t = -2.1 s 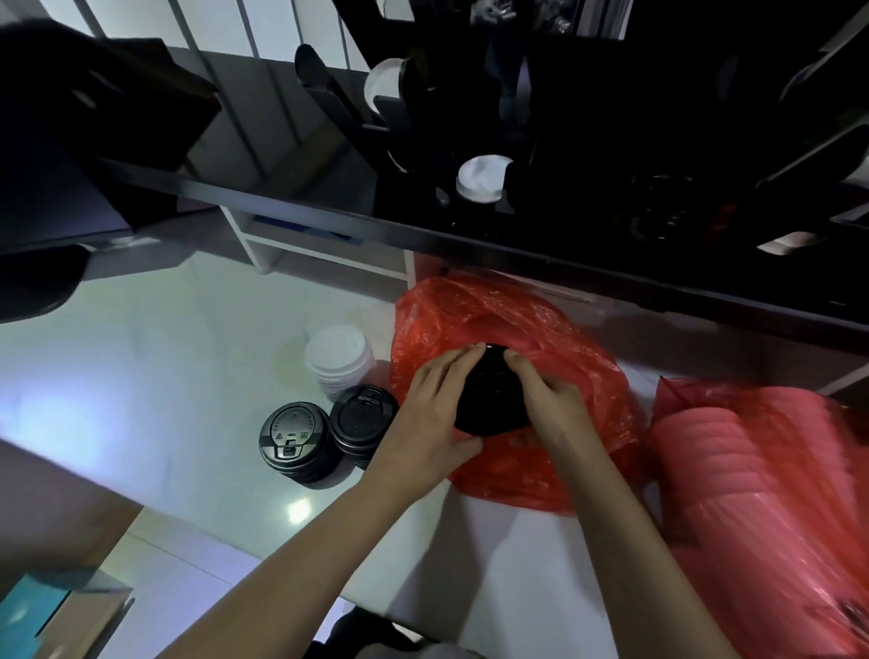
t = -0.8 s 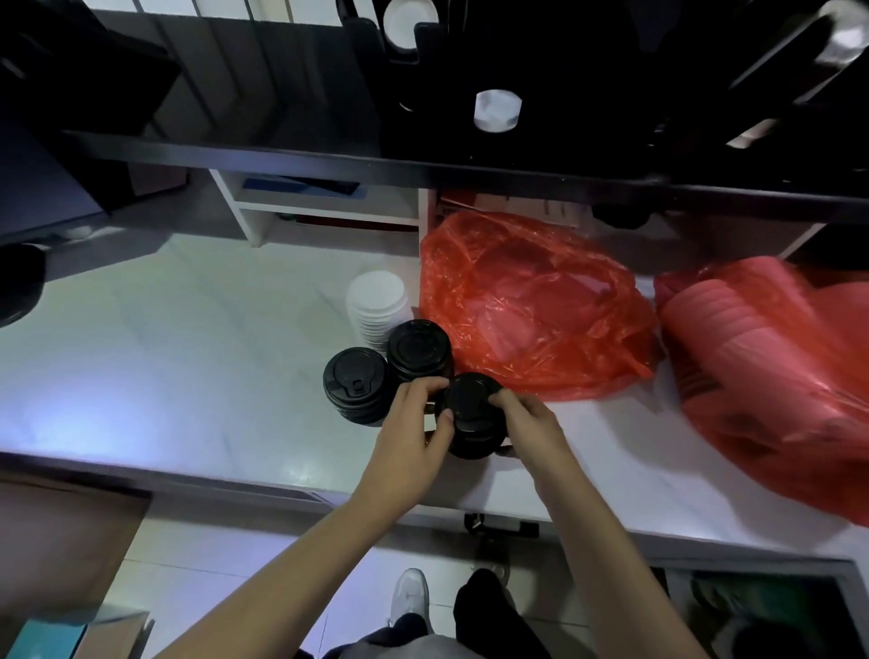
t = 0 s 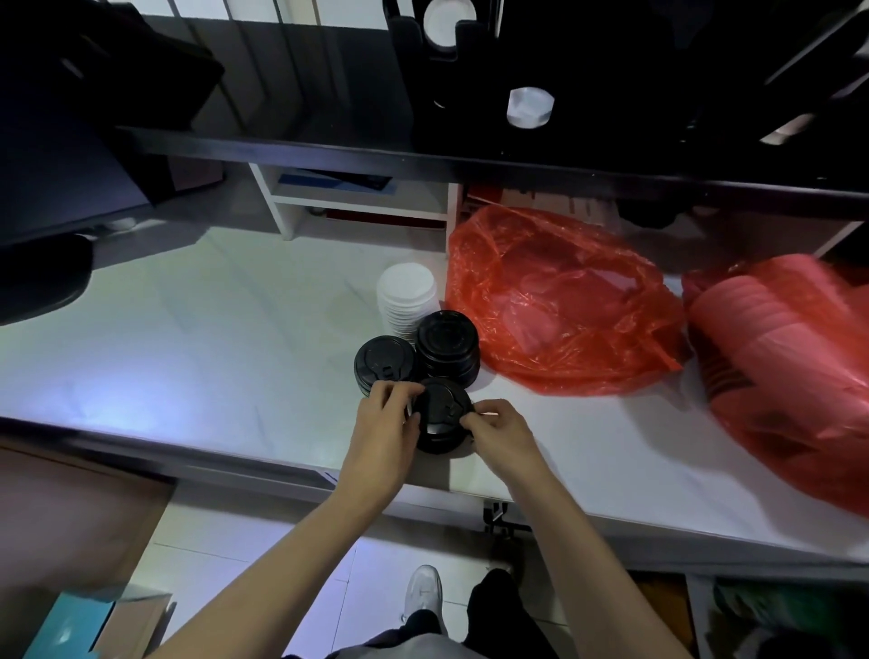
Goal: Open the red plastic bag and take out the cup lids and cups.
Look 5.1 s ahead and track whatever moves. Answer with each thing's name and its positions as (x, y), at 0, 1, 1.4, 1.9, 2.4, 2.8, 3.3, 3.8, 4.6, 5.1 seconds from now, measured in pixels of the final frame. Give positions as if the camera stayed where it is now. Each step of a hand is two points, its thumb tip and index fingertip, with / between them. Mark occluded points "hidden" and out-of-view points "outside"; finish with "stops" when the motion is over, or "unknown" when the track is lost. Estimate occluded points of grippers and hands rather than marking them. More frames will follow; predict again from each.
empty red plastic bag: (559, 304) (559, 304) (547, 310) (540, 311) (553, 306) (569, 313) (613, 319) (747, 415) outside outside
left hand: (410, 418)/(421, 391) (472, 304)/(469, 273) (462, 279)/(447, 256) (466, 282)/(449, 269) (518, 236)/(522, 222) (538, 249)/(548, 234) (563, 266)/(582, 250) (728, 340)/(768, 329) outside outside
right hand: (467, 417)/(471, 411) (625, 403)/(637, 393) (640, 370)/(677, 358) (614, 343)/(673, 320) (650, 343)/(656, 318) (695, 323)/(696, 297) (766, 360)/(784, 323) outside outside unknown

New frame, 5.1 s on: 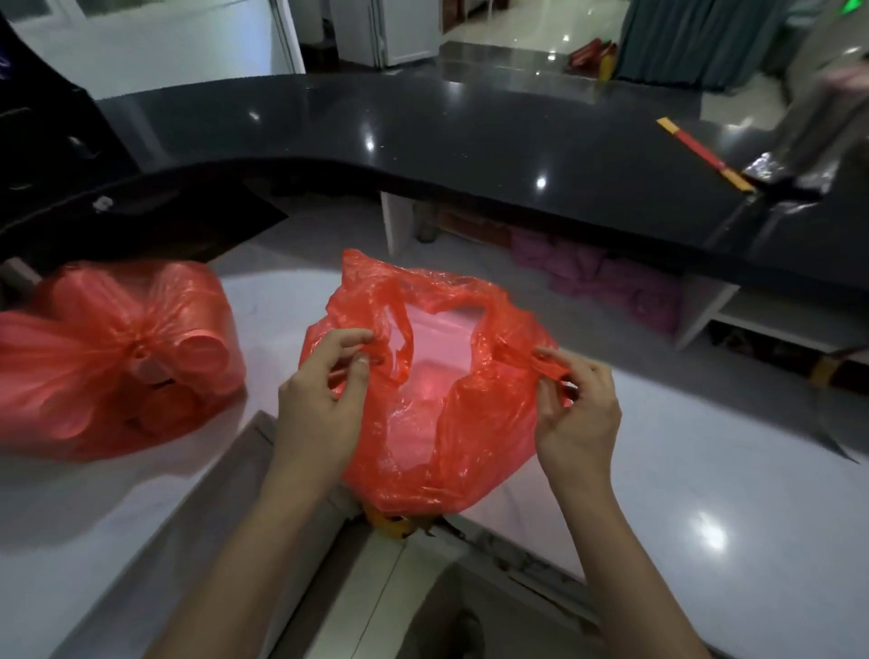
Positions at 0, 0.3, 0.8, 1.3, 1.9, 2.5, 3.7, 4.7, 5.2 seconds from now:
empty red plastic bag: (434, 387) (529, 389) (668, 411) (705, 430) (705, 430) (705, 430) (705, 430) hidden hidden
red plastic bag of cups: (115, 360) (115, 360) (115, 360) (115, 360) (115, 360) (115, 360) (115, 360) (69, 338) (58, 334)
left hand: (363, 356)/(375, 335) (466, 347)/(480, 332) (615, 374)/(631, 349) (646, 411)/(658, 360) (589, 391)/(609, 364) (431, 384)/(447, 359) (64, 448)/(74, 416) (130, 336)/(131, 330) (52, 304)/(50, 303)
right hand: (545, 377)/(539, 349) (649, 390)/(644, 368) (819, 448)/(831, 422) outside (726, 410)/(722, 381) (518, 366)/(505, 345) (158, 397)/(132, 386) (157, 350)/(156, 334) (158, 335)/(159, 338)

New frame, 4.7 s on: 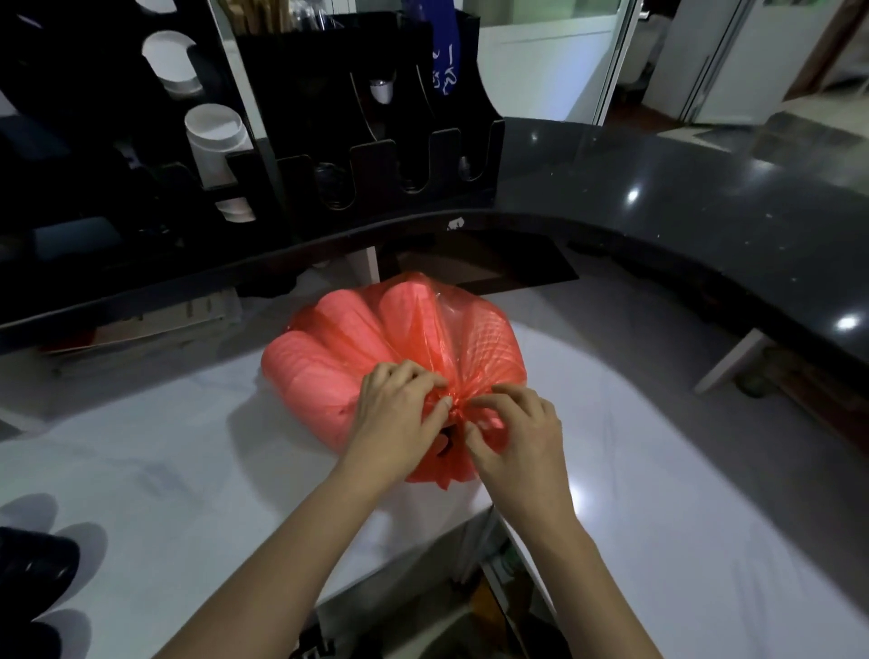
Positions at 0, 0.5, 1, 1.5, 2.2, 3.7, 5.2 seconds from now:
red plastic bag of cups: (401, 367) (400, 367) (399, 367) (396, 389) (387, 399) (397, 392) (434, 372)
taller stack of white paper cups: hidden hidden hidden hidden hidden (413, 387) (462, 355)
left hand: (448, 394)/(447, 381) (417, 344)/(419, 346) (437, 419)/(443, 388) (345, 400)/(338, 386) (257, 411)/(246, 415) (281, 494)/(284, 414) (362, 404)/(372, 389)
right hand: (465, 422)/(469, 402) (472, 406)/(467, 404) (463, 407)/(467, 404) (544, 400)/(550, 391) (421, 418)/(412, 386) (415, 375)/(418, 322) (457, 390)/(504, 339)

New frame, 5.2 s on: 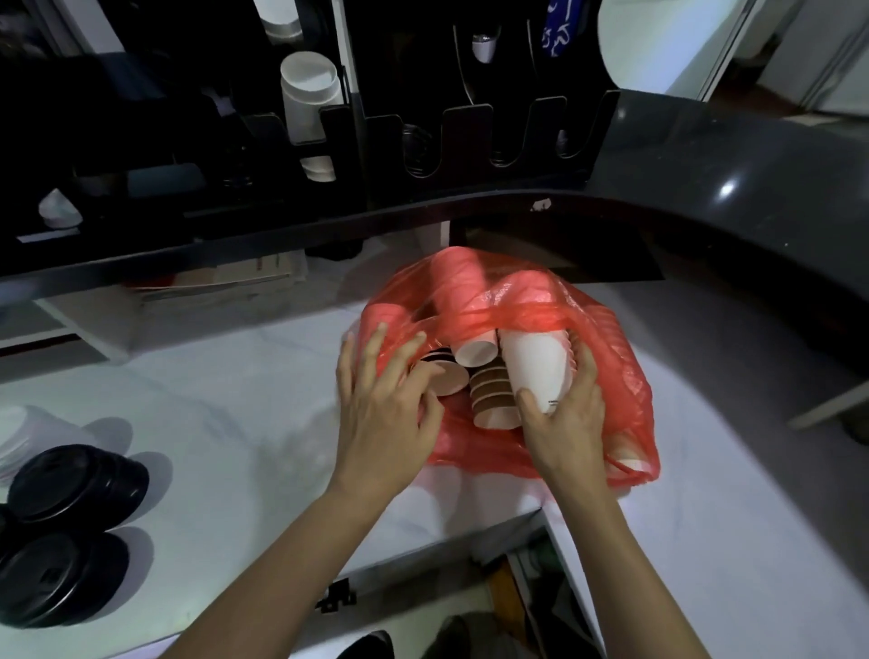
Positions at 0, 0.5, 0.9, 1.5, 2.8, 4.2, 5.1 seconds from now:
taller stack of white paper cups: (535, 353) (537, 400) (514, 427) (318, 354) (189, 354) (151, 337) (142, 334)
left hand: (425, 391)/(436, 376) (485, 456)/(493, 409) (474, 489)/(483, 426) (284, 441)/(271, 374) (171, 414)/(157, 395) (150, 397)/(134, 376) (214, 392)/(231, 367)
right hand: (524, 390)/(584, 343) (524, 455)/(583, 409) (490, 501)/(563, 446) (301, 460)/(358, 371) (224, 407)/(221, 363) (189, 363)/(196, 337) (281, 366)/(258, 335)

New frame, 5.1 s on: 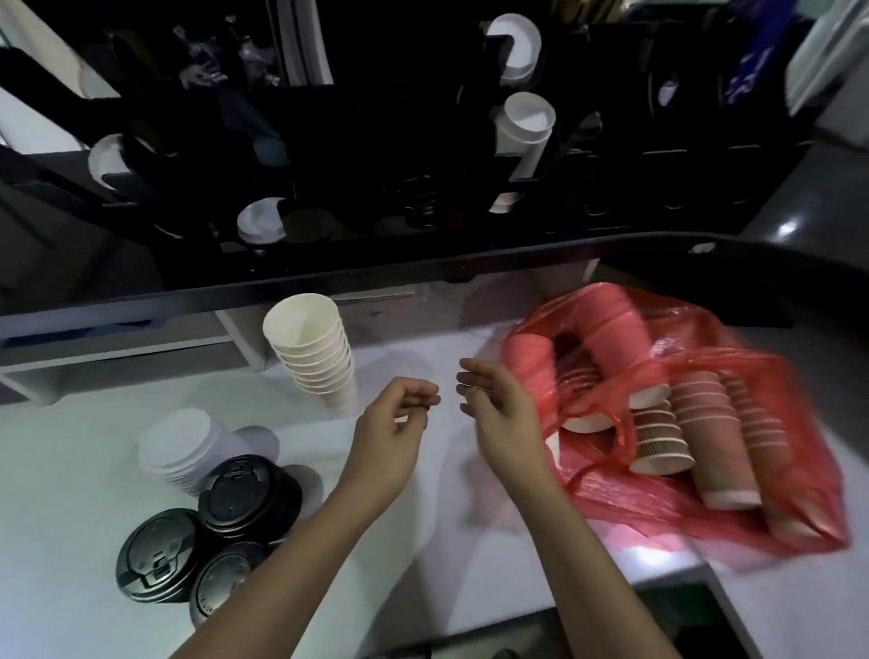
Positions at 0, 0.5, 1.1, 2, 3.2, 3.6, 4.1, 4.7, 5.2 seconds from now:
shorter stack of white paper cups: (622, 347) (622, 347) (622, 347) (624, 346) (695, 473) (732, 489) (770, 461) (608, 412) (465, 383)
left hand: (410, 417)/(434, 395) (514, 423)/(545, 416) (682, 455)/(715, 453) (653, 435)/(682, 424) (704, 491)/(667, 455) (765, 537)/(710, 466) (793, 522)/(738, 438) (636, 471)/(571, 395) (466, 440)/(435, 389)
right hand: (475, 397)/(462, 365) (585, 414)/(577, 383) (724, 445)/(715, 422) (637, 389)/(637, 405) (724, 543)/(726, 520) (724, 587)/(752, 518) (846, 505)/(824, 464) (663, 442)/(632, 408) (499, 413)/(490, 382)

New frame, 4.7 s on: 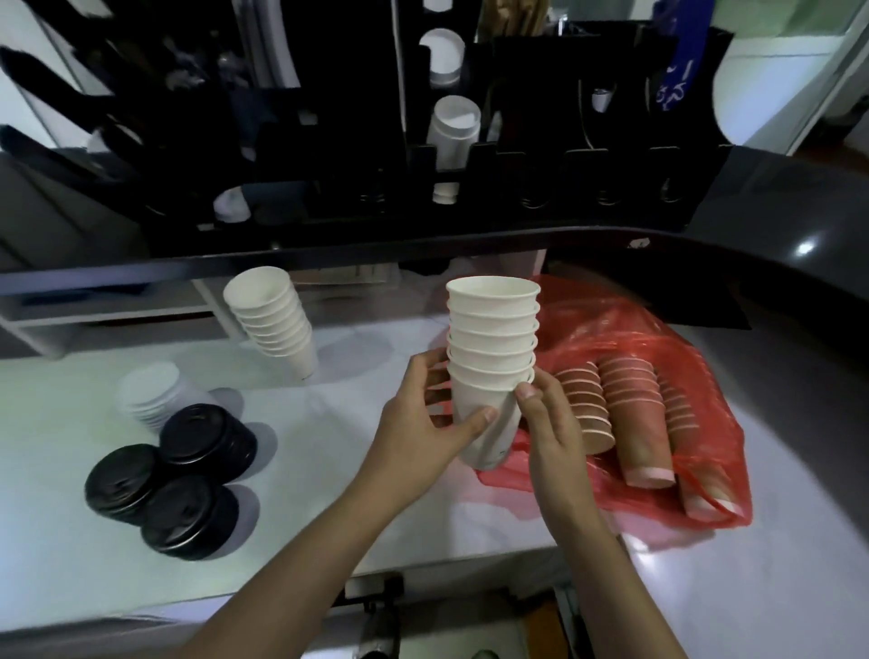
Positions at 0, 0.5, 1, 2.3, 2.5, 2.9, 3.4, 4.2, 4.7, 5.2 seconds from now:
shorter stack of white paper cups: (492, 367) (374, 340) (358, 322) (349, 317) stops
stack of brown ribbed paper cups: (585, 405) (585, 405) (585, 405) (585, 405) (585, 405) (585, 405) (585, 405) (571, 403) (571, 410) (585, 432)
left hand: (496, 409)/(454, 347) (371, 387)/(349, 343) (335, 358)/(333, 332) (345, 376)/(350, 347) (369, 374)/(383, 351) (462, 378)/(482, 360) (542, 405)/(572, 392) (547, 417)/(575, 402) (549, 408)/(571, 398) (555, 421)/(577, 401)
right hand: (522, 386)/(511, 363) (400, 364)/(397, 340) (378, 349)/(384, 330) (394, 350)/(394, 325) (412, 351)/(406, 327) (499, 353)/(490, 329) (617, 412)/(614, 393) (572, 424)/(593, 366) (565, 439)/(594, 391) (585, 469)/(612, 421)

